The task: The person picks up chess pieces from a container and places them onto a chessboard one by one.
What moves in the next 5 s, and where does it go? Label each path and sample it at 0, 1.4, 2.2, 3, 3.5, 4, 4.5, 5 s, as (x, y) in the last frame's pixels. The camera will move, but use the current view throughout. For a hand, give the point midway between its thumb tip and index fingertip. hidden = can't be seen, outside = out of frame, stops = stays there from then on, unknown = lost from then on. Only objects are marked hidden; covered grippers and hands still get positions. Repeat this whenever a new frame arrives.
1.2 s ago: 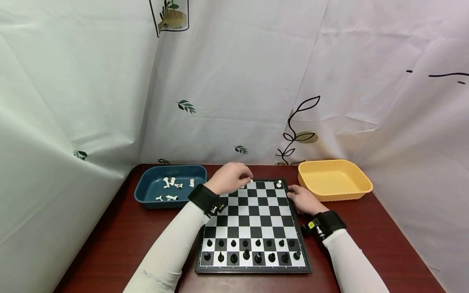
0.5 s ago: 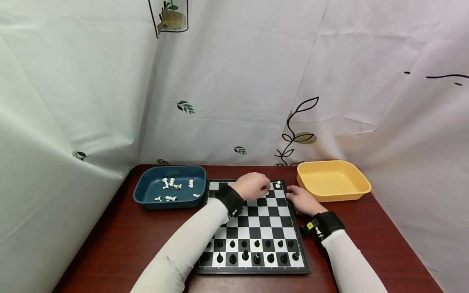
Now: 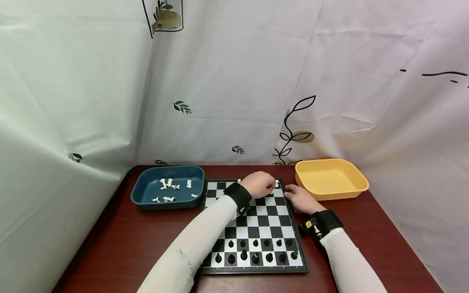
left hand: (275, 191) (280, 191) (281, 189) (247, 170) (209, 163) (187, 167) (179, 167) (168, 160)

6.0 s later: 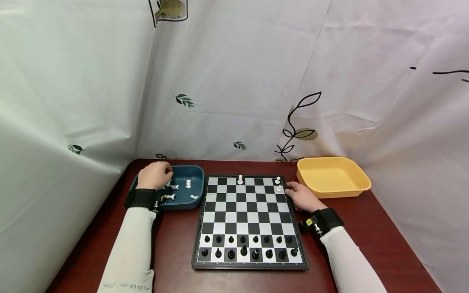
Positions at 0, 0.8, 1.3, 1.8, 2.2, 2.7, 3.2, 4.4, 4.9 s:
white chess knight: hidden hidden (168, 183) (170, 179) (174, 172) (180, 168) (195, 165) (248, 171) (259, 176)
left hand: (170, 173) (167, 186) (167, 182) (170, 178) (172, 171) (179, 168) (195, 165) (251, 172) (261, 177)

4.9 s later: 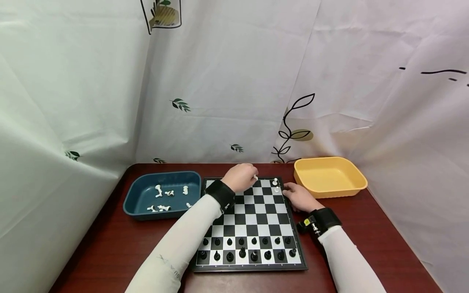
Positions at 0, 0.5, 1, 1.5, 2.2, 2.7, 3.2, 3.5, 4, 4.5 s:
white chess knight: (256, 177) (262, 180) (264, 181) stops
left hand: (258, 178) (264, 183) (266, 183) (270, 184) (269, 181) (267, 180) (251, 168) (229, 163) (202, 162) (187, 170)

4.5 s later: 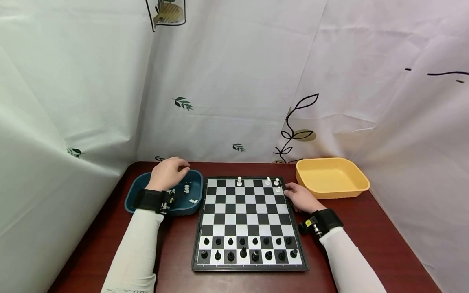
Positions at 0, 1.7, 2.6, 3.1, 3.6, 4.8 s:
white chess knight: (187, 189) (188, 190) (188, 183) (190, 178) (194, 170) (219, 172)
left hand: (188, 169) (187, 193) (188, 185) (191, 181) (196, 173) (221, 173)

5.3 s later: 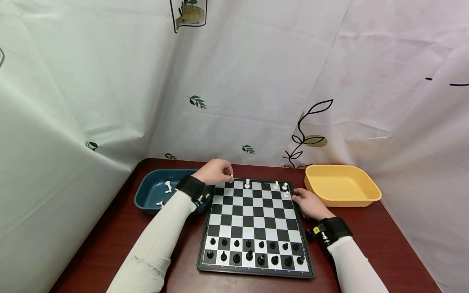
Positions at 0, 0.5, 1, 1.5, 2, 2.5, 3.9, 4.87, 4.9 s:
left hand: (233, 179) (234, 181) (232, 182) (231, 182) (231, 181) (226, 169) (177, 174) (168, 188) (168, 188)

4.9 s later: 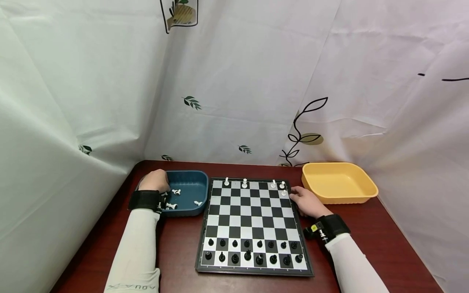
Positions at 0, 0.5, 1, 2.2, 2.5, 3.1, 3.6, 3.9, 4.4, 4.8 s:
tall white chess piece: hidden hidden hidden hidden (174, 178) (196, 171) (212, 175) (221, 176) (237, 177) (250, 178)
left hand: (164, 190) (170, 192) (170, 192) (172, 181) (176, 176) (197, 170) (214, 173) (224, 175) (240, 176) (253, 178)

